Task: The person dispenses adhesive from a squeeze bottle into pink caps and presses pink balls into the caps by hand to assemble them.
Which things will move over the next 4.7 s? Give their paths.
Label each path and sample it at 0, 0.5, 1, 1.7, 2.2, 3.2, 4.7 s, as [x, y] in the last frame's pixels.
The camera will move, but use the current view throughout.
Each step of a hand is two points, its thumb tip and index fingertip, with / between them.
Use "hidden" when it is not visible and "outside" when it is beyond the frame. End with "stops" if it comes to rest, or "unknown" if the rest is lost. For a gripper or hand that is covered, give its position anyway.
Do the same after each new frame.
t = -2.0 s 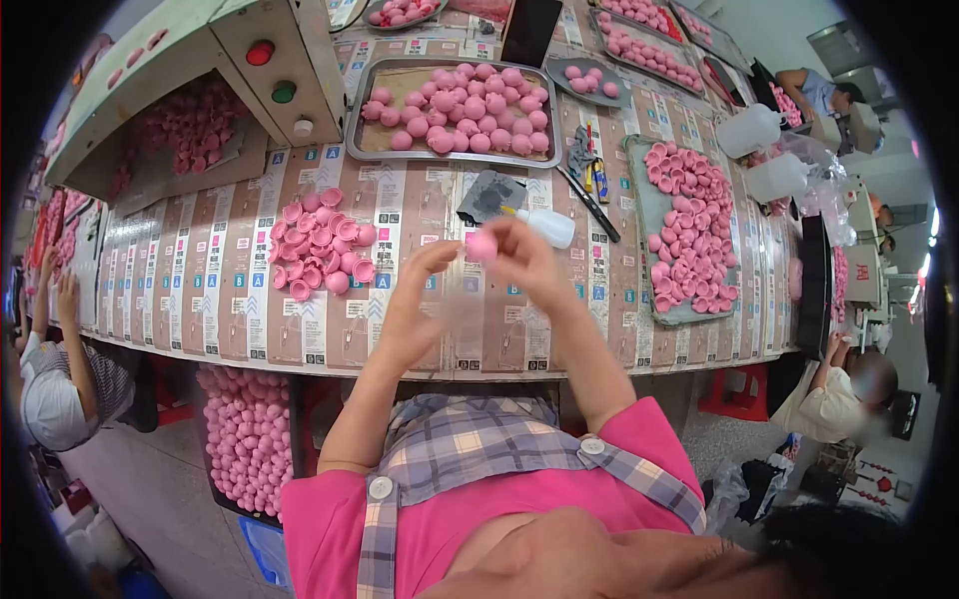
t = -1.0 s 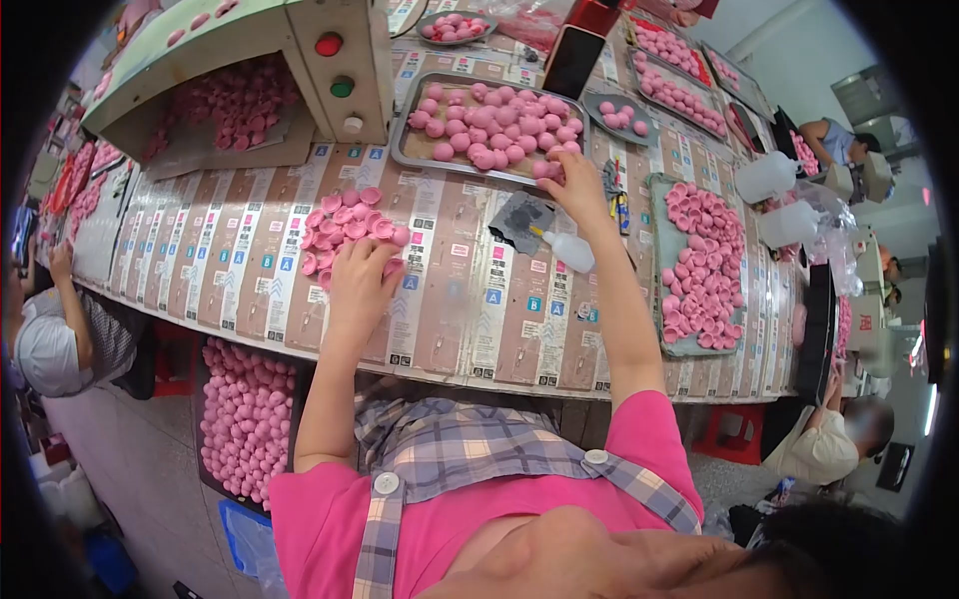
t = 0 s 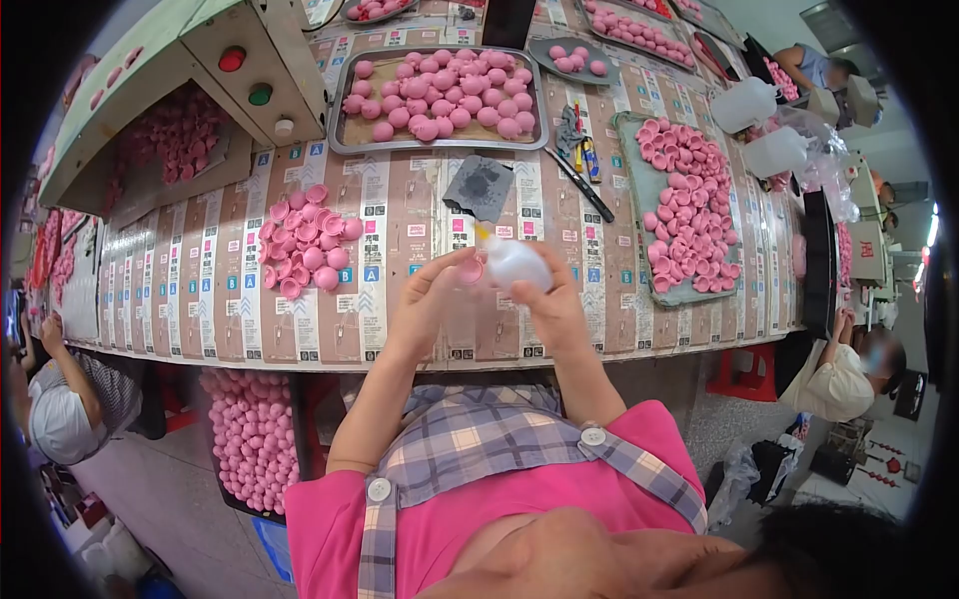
white squeeze glue bottle with yellow nozzle: [515, 265] [559, 292] [538, 290] [547, 283] [567, 268] [550, 274] [527, 203]
pink hollow cap: [469, 271] [463, 281] [464, 280] [460, 281] [455, 273] [454, 274] [442, 251]
left hand: [453, 268]/[468, 250] [440, 276]/[464, 253] [439, 277]/[465, 254] [446, 287]/[462, 255] [455, 286]/[453, 251] [451, 290]/[451, 253] [426, 252]/[458, 237]
right hand: [513, 281]/[515, 252] [552, 318]/[574, 276] [519, 309]/[552, 269] [531, 298]/[558, 268] [558, 288]/[582, 255] [537, 286]/[566, 255] [561, 204]/[573, 184]

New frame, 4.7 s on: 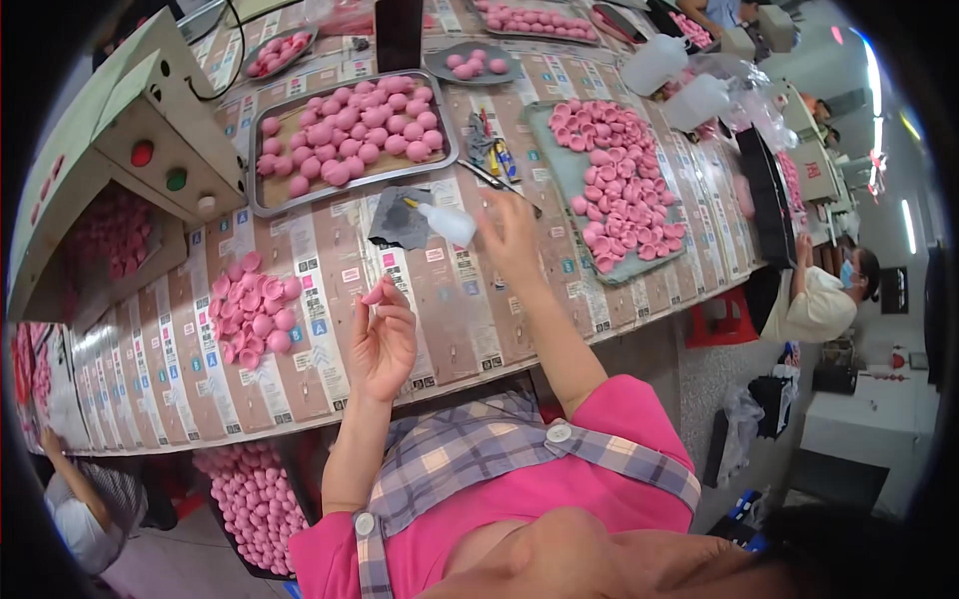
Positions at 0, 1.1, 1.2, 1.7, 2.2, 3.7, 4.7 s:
white squeeze glue bottle with yellow nozzle: [448, 223] [448, 223] [448, 223] [448, 223] [448, 223] [508, 268] [480, 332]
pink hollow cap: [373, 294] [398, 322] [405, 319] [400, 315] [395, 311] [402, 322] [398, 319]
pink domed ball piece: hidden [455, 292] [454, 292] [457, 288] [453, 293] [435, 295] [435, 295]
left hand: [358, 298]/[384, 276] [386, 338]/[394, 300] [414, 340]/[396, 304] [379, 309]/[381, 295] [386, 327]/[387, 293] [386, 333]/[398, 295] [390, 337]/[396, 298]
right hand: [481, 215]/[488, 192] [461, 297]/[454, 280] [461, 296]/[456, 279] [461, 294]/[459, 274] [460, 300]/[449, 281] [514, 287]/[521, 242] [466, 361]/[487, 305]

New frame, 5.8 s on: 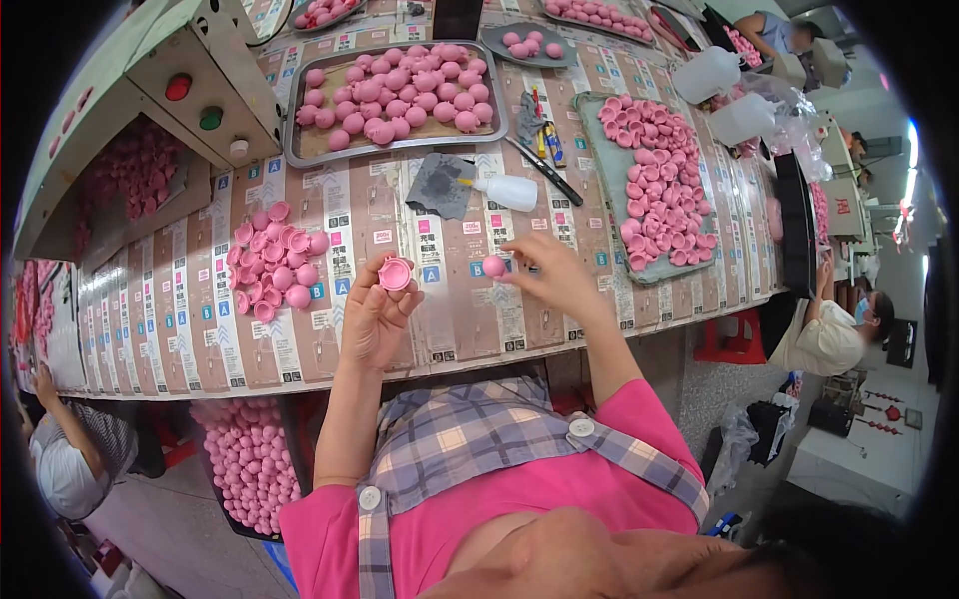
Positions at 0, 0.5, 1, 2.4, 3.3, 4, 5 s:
pink hollow cap: [394, 274] [403, 283] [439, 287] [443, 309] [453, 310] [444, 303] hidden
pink domed ball piece: [493, 267] [491, 266] [455, 282] [451, 303] [459, 305] [450, 298] hidden
left hand: [376, 287]/[387, 250] [387, 294]/[394, 260] [439, 308]/[429, 270] [464, 328]/[446, 276] [464, 315]/[454, 289] [458, 311]/[443, 280] [299, 247]/[291, 234]
right hand: [511, 277]/[510, 252] [500, 284]/[499, 255] [455, 306]/[454, 267] [451, 313]/[428, 289] [469, 301]/[435, 290] [466, 298]/[429, 278] [458, 142]/[467, 117]

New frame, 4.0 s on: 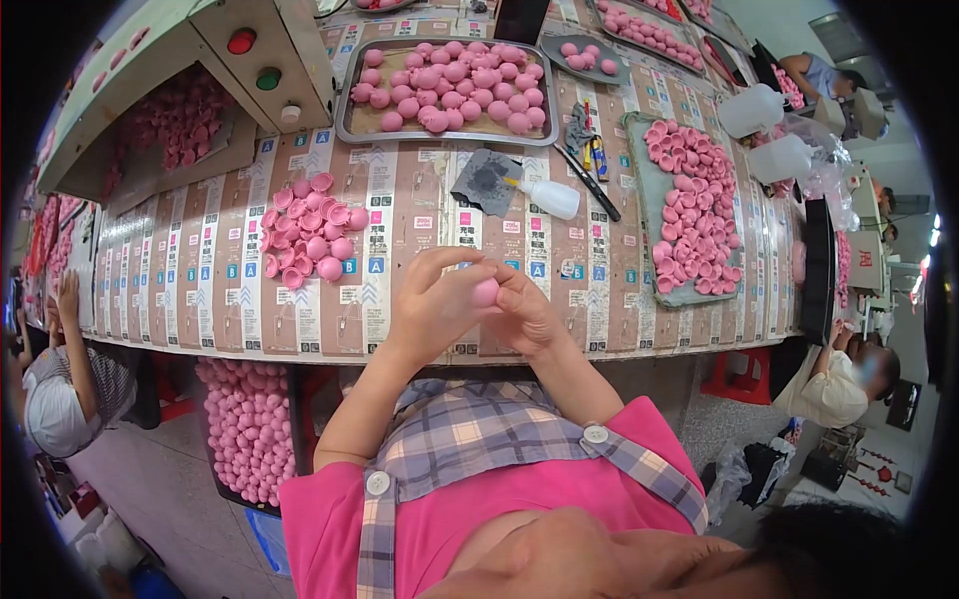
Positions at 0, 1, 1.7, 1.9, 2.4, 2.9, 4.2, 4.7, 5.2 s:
white squeeze glue bottle with yellow nozzle: [553, 198] [553, 198] [536, 219] [484, 263] [525, 259] [572, 290] [553, 286] [567, 275] [556, 283]
pink hollow cap: hidden hidden [384, 232] [448, 246] [454, 262] [459, 276] [462, 274] [458, 268] [456, 268]
left hand: [494, 304]/[486, 271] [341, 219]/[336, 204] [389, 230]/[387, 214] [450, 249]/[447, 230] [451, 269]/[457, 243] [437, 271]/[462, 248] [444, 275]/[463, 245] [448, 280]/[454, 244] [451, 281]/[454, 244]
right hand: [506, 291]/[470, 267] [512, 141]/[524, 119] [540, 223]/[535, 209] [488, 266]/[484, 246] [524, 273]/[523, 252] [556, 315]/[588, 271] [529, 304]/[567, 269] [552, 295]/[580, 264] [537, 298]/[569, 268]

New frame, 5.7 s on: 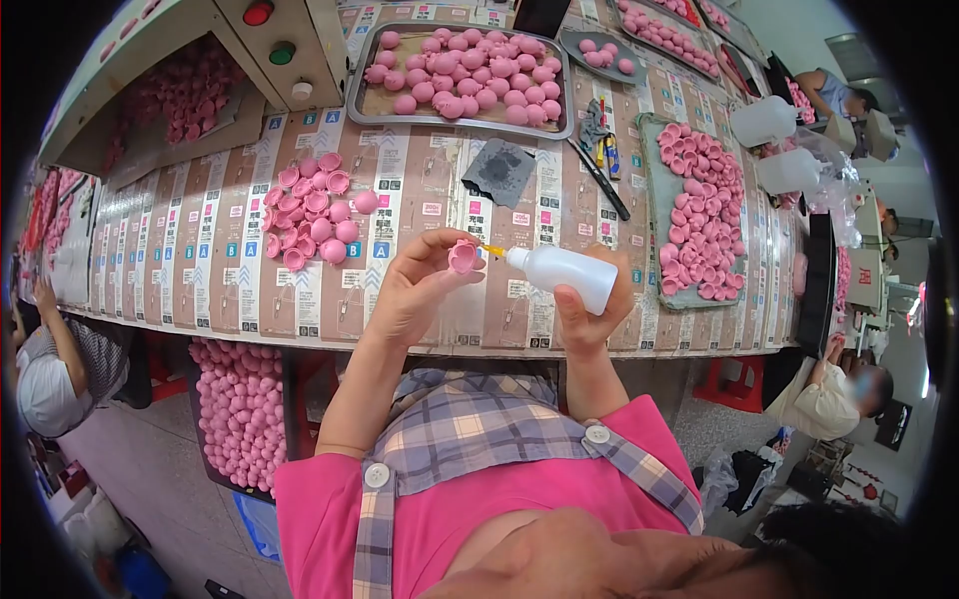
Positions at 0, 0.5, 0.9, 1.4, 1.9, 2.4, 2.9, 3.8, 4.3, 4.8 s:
white squeeze glue bottle with yellow nozzle: [568, 276] [577, 281] [599, 217] [537, 207] [549, 204] stops
pink hollow cap: [463, 258] [460, 255] [425, 235] [452, 240] [440, 239] [457, 244] [464, 267] [491, 282] [496, 294] [493, 293]
pink domed ball piece: hidden hidden hidden hidden hidden hidden [519, 273] [498, 276] [502, 289] [496, 287]
left hand: [459, 273]/[463, 232] [454, 276]/[454, 236] [402, 253]/[418, 208] [426, 244]/[454, 219] [418, 244]/[442, 215] [432, 251]/[451, 220] [453, 275]/[460, 244] [492, 298]/[485, 263] [508, 313]/[495, 265] [509, 314]/[496, 266]
right hand: [548, 289]/[580, 261] [563, 292]/[593, 266] [586, 227]/[601, 211] [531, 216]/[547, 197] [672, 149]/[679, 143] [524, 276]/[530, 252] [527, 288]/[528, 259] [504, 293]/[502, 255] [512, 297]/[496, 273] [496, 301]/[484, 278]

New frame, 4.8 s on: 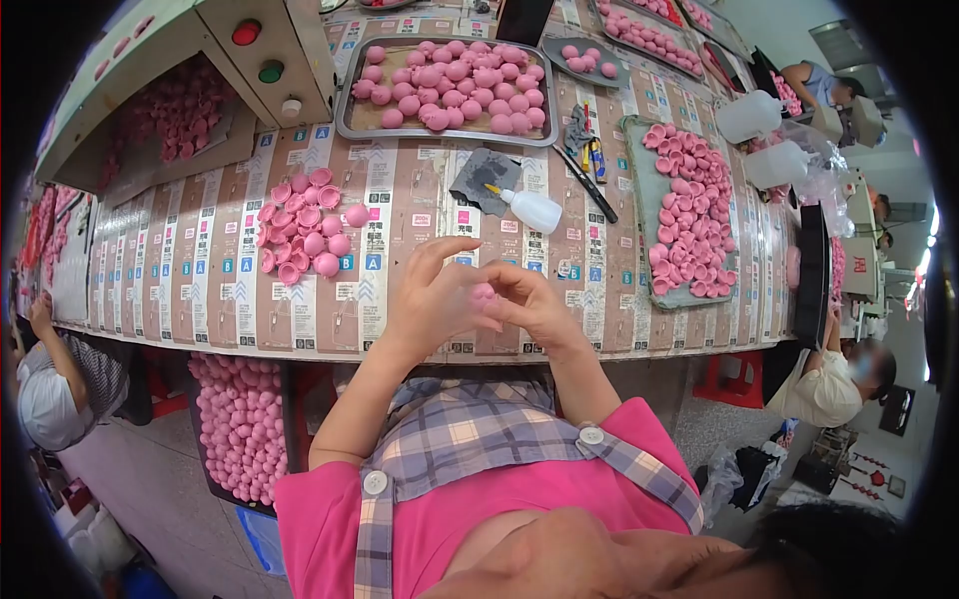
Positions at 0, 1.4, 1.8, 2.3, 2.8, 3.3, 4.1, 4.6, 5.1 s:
white squeeze glue bottle with yellow nozzle: [535, 211] [535, 211] [535, 211] [535, 211] [535, 211] [531, 210] [573, 270] [547, 287] [568, 278]
pink hollow cap: [481, 299] [490, 289] [483, 213] hidden hidden hidden hidden hidden hidden
pink domed ball piece: [484, 294] [493, 286] [486, 209] hidden hidden hidden hidden hidden hidden
pink hollow cap: [357, 216] [357, 216] [357, 216] [356, 213] [368, 217] [446, 259] [460, 273] stops
left hand: [498, 319]/[483, 273] [488, 303]/[488, 269] [466, 269]/[454, 233] [356, 211]/[350, 195] [370, 220]/[364, 203] [421, 245]/[449, 224] [436, 270]/[448, 252] [442, 266]/[459, 236] [443, 269]/[457, 235]
right hand: [485, 307]/[472, 285] [512, 286]/[471, 269] [486, 219]/[481, 202] [811, 271]/[766, 187] [787, 356]/[779, 382] [526, 222]/[544, 204] [573, 286]/[586, 251] [535, 302]/[559, 268] [556, 296]/[576, 264]

